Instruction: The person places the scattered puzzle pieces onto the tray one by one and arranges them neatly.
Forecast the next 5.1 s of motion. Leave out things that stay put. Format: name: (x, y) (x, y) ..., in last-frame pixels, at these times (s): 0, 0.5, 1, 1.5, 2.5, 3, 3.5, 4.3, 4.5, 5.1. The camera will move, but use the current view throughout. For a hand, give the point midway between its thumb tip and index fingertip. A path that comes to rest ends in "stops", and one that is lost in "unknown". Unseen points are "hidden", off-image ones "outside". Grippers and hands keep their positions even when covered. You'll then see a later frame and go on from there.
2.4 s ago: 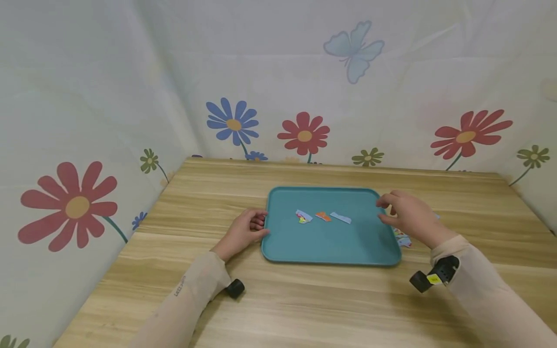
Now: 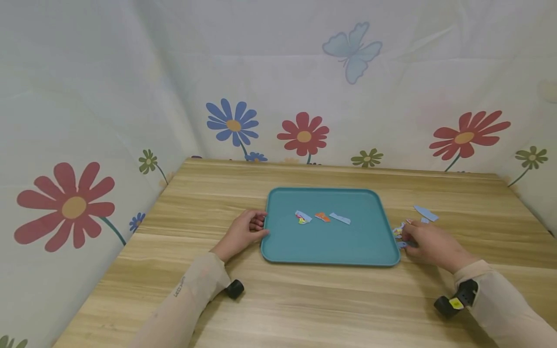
small blue and pink puzzle piece: (406, 244) (407, 245) (408, 238) (406, 227) (376, 216) (365, 215) stops
right hand: (396, 243) (400, 245) (401, 239) (398, 229) (371, 218) (359, 216) (356, 215) (354, 212) (355, 210) (364, 205)

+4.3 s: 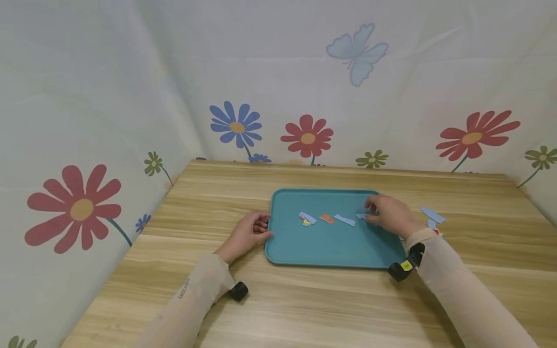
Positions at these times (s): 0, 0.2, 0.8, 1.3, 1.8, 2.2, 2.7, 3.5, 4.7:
right hand: (358, 213) (359, 212) (369, 207) (380, 207) (391, 213) (395, 221) (396, 230) (397, 234) (400, 236)

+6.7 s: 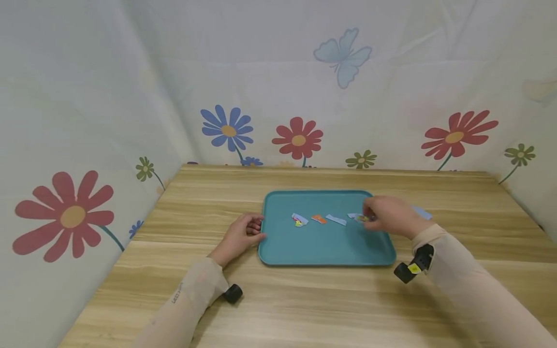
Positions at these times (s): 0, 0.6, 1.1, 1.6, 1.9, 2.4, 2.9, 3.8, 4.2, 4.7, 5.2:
large multicolored puzzle piece: (364, 218) (338, 223) (319, 231) (310, 236) (309, 238) (310, 238) stops
right hand: (359, 220) (333, 225) (316, 231) (307, 237) (305, 238) (304, 234) (322, 218) (372, 206) (388, 214) (400, 223) (404, 226)

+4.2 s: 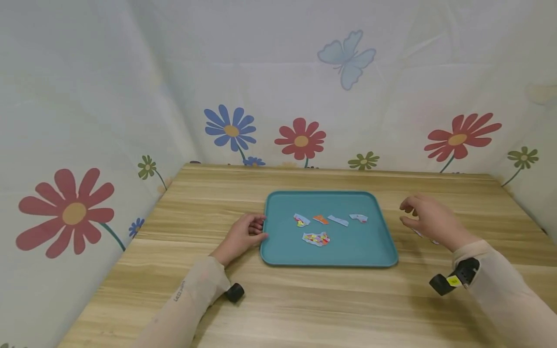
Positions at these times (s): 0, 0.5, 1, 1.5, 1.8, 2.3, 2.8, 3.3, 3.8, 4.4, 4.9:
long orange puzzle piece: (419, 234) (419, 234) (415, 227) (414, 227) (413, 228) (416, 225) (410, 219) (387, 218) (366, 223) (342, 233) (338, 237)
right hand: (391, 215) (403, 224) (407, 227) (407, 230) (407, 229) (407, 227) (398, 221) (378, 220) (358, 224) (337, 232) (333, 236)

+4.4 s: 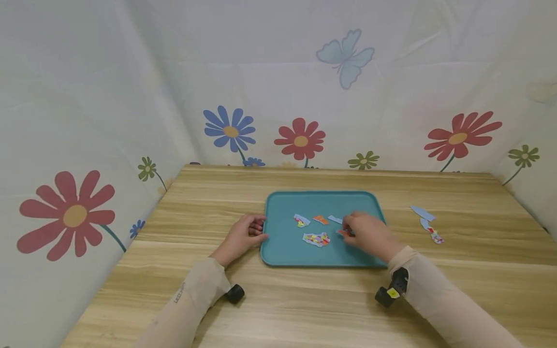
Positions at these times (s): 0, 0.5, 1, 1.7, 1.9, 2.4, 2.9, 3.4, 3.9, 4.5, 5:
right hand: (337, 232) (333, 236) (335, 233) (353, 219) (360, 216) (376, 212) (390, 214) (404, 219) (414, 227) (418, 230) (420, 232)

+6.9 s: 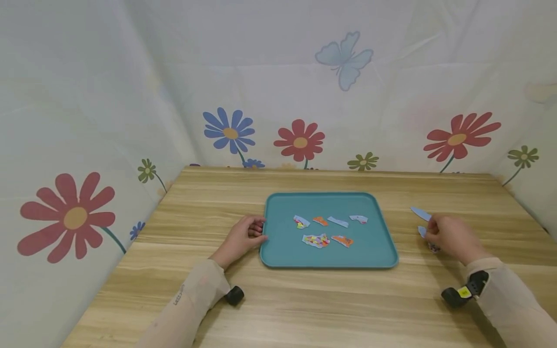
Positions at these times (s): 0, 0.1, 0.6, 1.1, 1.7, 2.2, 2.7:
long blue puzzle piece with colorful end: (426, 237) (427, 237) (426, 236) (424, 235) (424, 235) (422, 234) (421, 225)

